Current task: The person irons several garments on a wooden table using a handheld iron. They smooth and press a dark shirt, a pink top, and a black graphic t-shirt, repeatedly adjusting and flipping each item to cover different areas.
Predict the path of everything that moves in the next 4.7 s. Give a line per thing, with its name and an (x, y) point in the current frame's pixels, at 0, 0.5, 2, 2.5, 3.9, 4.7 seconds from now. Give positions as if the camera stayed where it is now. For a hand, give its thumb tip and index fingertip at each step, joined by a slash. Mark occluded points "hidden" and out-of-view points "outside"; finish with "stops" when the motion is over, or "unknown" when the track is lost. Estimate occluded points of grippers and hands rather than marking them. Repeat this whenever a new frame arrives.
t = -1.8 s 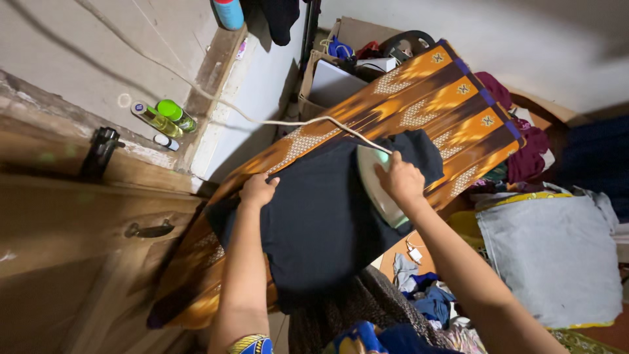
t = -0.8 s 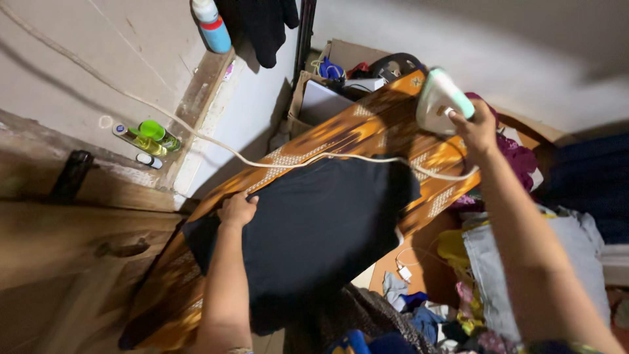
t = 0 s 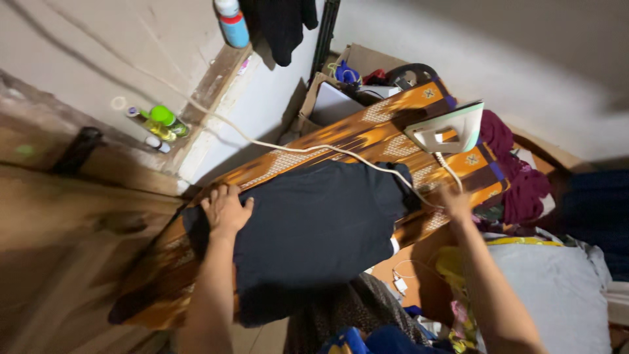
white and mint green iron: (448, 131) (448, 131) (448, 131) (448, 131) (448, 131) (419, 73)
black t-shirt with white and orange front: (310, 231) (315, 229) (269, 170) (278, 157) (288, 210) (285, 222)
left hand: (250, 201)/(237, 191) (263, 247)/(250, 250) (226, 183)/(206, 181) (195, 171)/(197, 175) (204, 191)/(200, 200) (227, 221)/(227, 229)
right hand: (439, 182)/(438, 194) (390, 216)/(390, 213) (326, 138)/(340, 133) (378, 113)/(372, 113) (373, 144)/(378, 146) (437, 80)/(442, 64)

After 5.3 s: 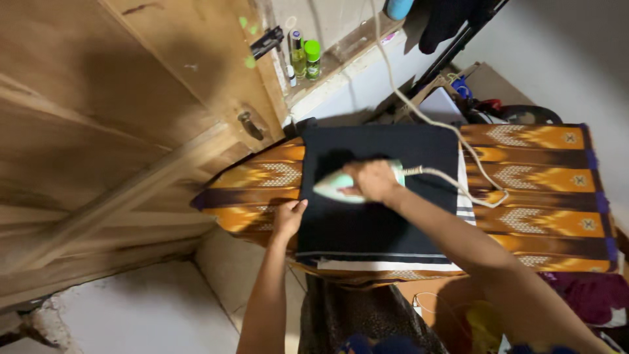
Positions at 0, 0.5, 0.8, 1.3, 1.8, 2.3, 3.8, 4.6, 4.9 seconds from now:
white and mint green iron: (358, 183) (354, 168) (357, 235) (352, 231) (343, 174) (372, 232) (447, 219) (469, 221) (474, 204)
left hand: (307, 201)/(304, 205) (311, 237)/(304, 239) (302, 253)/(300, 254) (296, 233)/(288, 240) (300, 253)/(294, 256) (312, 179)/(308, 172) (370, 198)/(369, 169) (384, 216)/(383, 187) (407, 240)/(407, 210)
right hand: (341, 194)/(345, 174) (335, 166)/(347, 151) (338, 250)/(342, 231) (332, 244)/(338, 225) (321, 168)/(333, 155) (352, 234)/(365, 218) (455, 198)/(472, 205) (483, 201)/(498, 206) (490, 184)/(502, 189)

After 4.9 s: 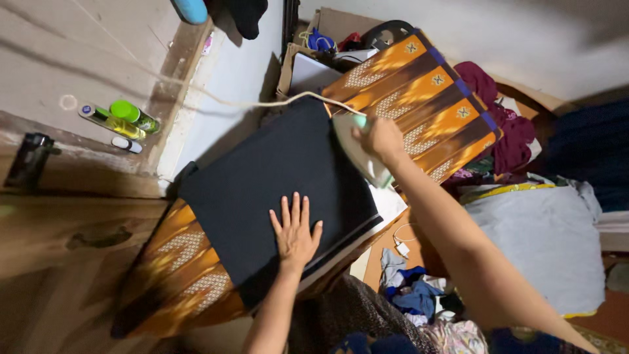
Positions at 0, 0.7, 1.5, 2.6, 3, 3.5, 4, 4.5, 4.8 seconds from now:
white and mint green iron: (364, 148) (361, 158) (402, 140) (405, 86) stops
black t-shirt with white and orange front: (285, 195) (285, 195) (283, 200) (391, 214) outside outside outside outside (590, 203)
left hand: (321, 223)/(305, 198) (319, 221)/(303, 196) (253, 274)/(225, 276) (319, 229)/(319, 209) (481, 345)/(496, 331) outside outside outside (547, 130)/(556, 133)
right hand: (354, 131)/(368, 126) (353, 140)/(366, 137) (380, 138)/(383, 119) outside outside outside outside outside (592, 292)/(595, 287)

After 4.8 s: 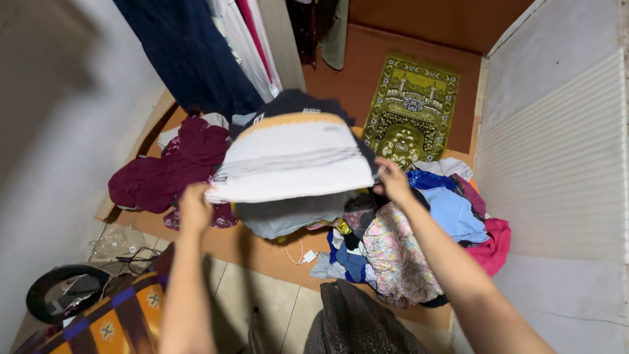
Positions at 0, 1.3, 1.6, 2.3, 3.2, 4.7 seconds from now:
black t-shirt with white and orange front: (292, 152) (274, 188) stops
pink shorts: (491, 249) (491, 249) (491, 249) (395, 270) outside outside
left hand: (204, 197)/(208, 187) (396, 282)/(392, 280) (393, 289)/(391, 288) (374, 252)/(373, 241) outside outside
right hand: (380, 170)/(376, 161) (457, 256)/(460, 260) (459, 250)/(454, 251) (465, 327)/(460, 320) outside outside

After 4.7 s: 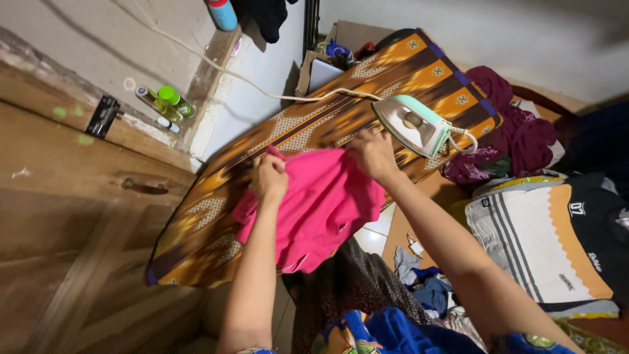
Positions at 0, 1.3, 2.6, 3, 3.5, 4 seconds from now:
white and mint green iron: (413, 124) (413, 124) (413, 124) (413, 124) (410, 119) (337, 180)
pink shorts: (314, 206) (304, 159) (282, 165) (287, 162) (291, 162) (282, 161)
left hand: (281, 173)/(281, 170) (208, 127)/(208, 97) (246, 217)/(227, 218) (248, 216)/(242, 223) (246, 211)/(242, 212) (245, 211)/(241, 212)
right hand: (353, 153)/(354, 146) (409, 123)/(416, 109) (360, 200)/(374, 192) (398, 149)/(406, 140) (407, 107)/(415, 86) (330, 191)/(335, 171)

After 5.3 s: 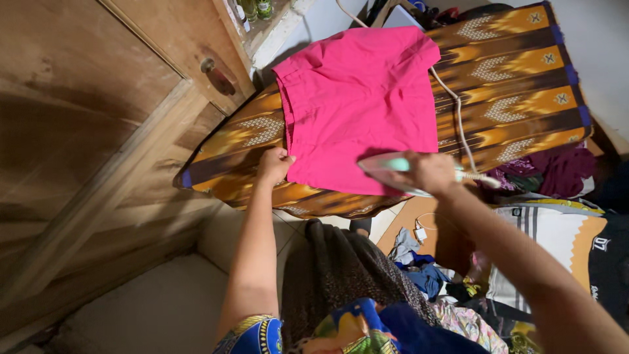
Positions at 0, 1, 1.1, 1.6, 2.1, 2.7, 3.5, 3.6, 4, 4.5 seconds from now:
white and mint green iron: (405, 173) (431, 145) (416, 136) (365, 116) (356, 107) (439, 109) (481, 93) (481, 96) (475, 77) (468, 92)
pink shorts: (356, 110) (356, 110) (356, 110) (356, 110) (356, 110) (356, 110) (342, 124) (343, 127) (347, 120) (348, 114)
left hand: (295, 158)/(288, 156) (293, 132)/(288, 131) (292, 131)/(286, 129) (290, 133)/(287, 134) (292, 133)/(286, 134) (317, 143)/(324, 108) (386, 83)/(389, 75) (381, 79)/(380, 77) (381, 78)/(385, 73) (356, 146)/(351, 126)
right hand: (390, 176)/(406, 158) (413, 148)/(439, 144) (400, 144)/(424, 137) (348, 134)/(363, 123) (336, 122)/(354, 115) (412, 114)/(435, 116) (427, 114)/(444, 119) (426, 123)/(442, 125) (422, 108)/(436, 106) (424, 112)/(439, 114)

